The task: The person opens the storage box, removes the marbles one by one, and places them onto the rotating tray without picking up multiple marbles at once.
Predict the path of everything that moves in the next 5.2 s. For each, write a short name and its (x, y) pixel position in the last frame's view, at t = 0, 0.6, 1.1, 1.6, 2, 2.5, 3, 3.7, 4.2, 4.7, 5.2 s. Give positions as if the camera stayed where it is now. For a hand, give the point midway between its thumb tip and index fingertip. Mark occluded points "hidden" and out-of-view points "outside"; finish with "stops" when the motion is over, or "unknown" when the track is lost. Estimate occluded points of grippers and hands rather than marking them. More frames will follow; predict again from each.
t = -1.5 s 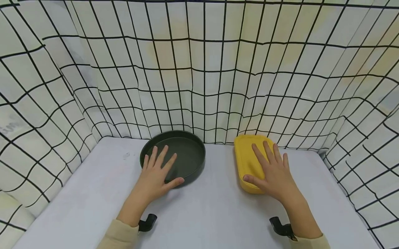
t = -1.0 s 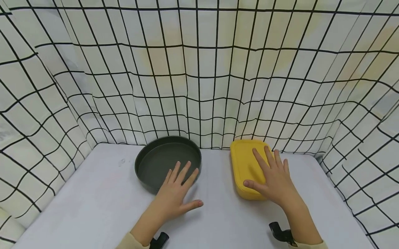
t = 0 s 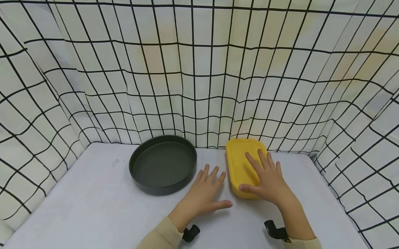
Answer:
yellow box lid: (248, 165) (248, 165) (248, 165) (249, 165) (249, 165) (250, 164) (250, 163) (251, 158) (254, 145) (272, 143) (287, 150)
left hand: (220, 187) (226, 180) (226, 179) unknown
right hand: (234, 169) (233, 174) (237, 181) (237, 182) (237, 182) (238, 181) (237, 179) (240, 171) (255, 156) (278, 150) (298, 151)

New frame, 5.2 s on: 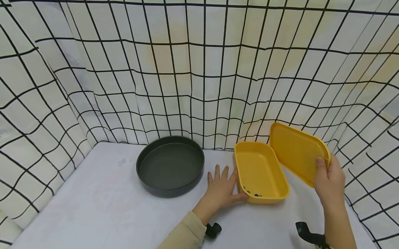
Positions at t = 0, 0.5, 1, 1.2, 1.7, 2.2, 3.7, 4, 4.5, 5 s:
yellow box lid: (299, 154) (307, 155) (312, 159) (313, 160) (308, 164) (303, 170) (300, 180) stops
right hand: (311, 155) (325, 155) (333, 157) (333, 159) (326, 161) (313, 166) (270, 170) (260, 168) (249, 158) (242, 163)

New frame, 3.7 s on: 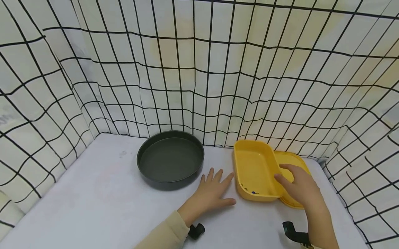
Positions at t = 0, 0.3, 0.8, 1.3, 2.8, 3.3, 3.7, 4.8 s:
left hand: (226, 186) (214, 193) (191, 196) (174, 183) (147, 176) (147, 178) (146, 180) (144, 181)
right hand: (268, 169) (258, 166) (248, 156) (241, 161) (232, 178) (233, 183) (234, 185) (233, 178)

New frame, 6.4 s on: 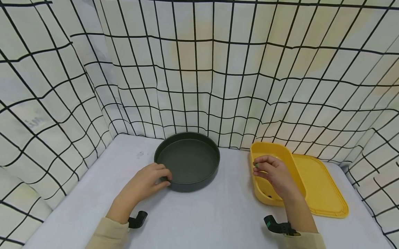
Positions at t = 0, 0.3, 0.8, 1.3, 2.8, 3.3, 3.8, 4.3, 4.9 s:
green glass marble: (255, 164) (252, 166) (251, 165) (248, 165) (242, 165) (227, 167) (202, 151) (199, 161) hidden
right hand: (247, 162) (245, 163) (244, 163) (244, 162) (240, 162) (225, 161) (198, 151) (194, 160) (188, 172)

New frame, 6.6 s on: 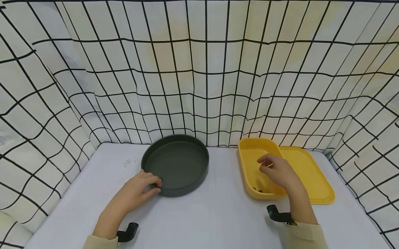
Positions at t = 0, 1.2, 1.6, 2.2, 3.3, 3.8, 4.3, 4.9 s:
dark glass marble: (260, 191) hidden hidden hidden hidden hidden (243, 164) (242, 158)
right hand: (250, 165) (246, 186) (244, 184) (243, 184) (240, 164) (239, 164) (235, 164) (234, 160)

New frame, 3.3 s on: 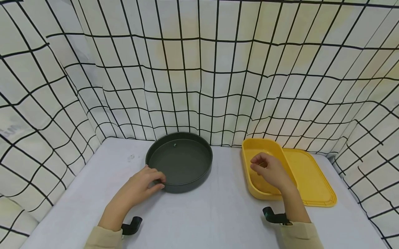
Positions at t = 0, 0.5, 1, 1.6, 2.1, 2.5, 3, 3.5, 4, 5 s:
dark glass marble: hidden hidden (247, 163) (246, 157) (229, 153) (206, 155) (186, 158) (178, 170) hidden hidden
right hand: (243, 164) (242, 164) (239, 163) (238, 159) (222, 152) (199, 156) (179, 158) (173, 169) (172, 173) (241, 166)

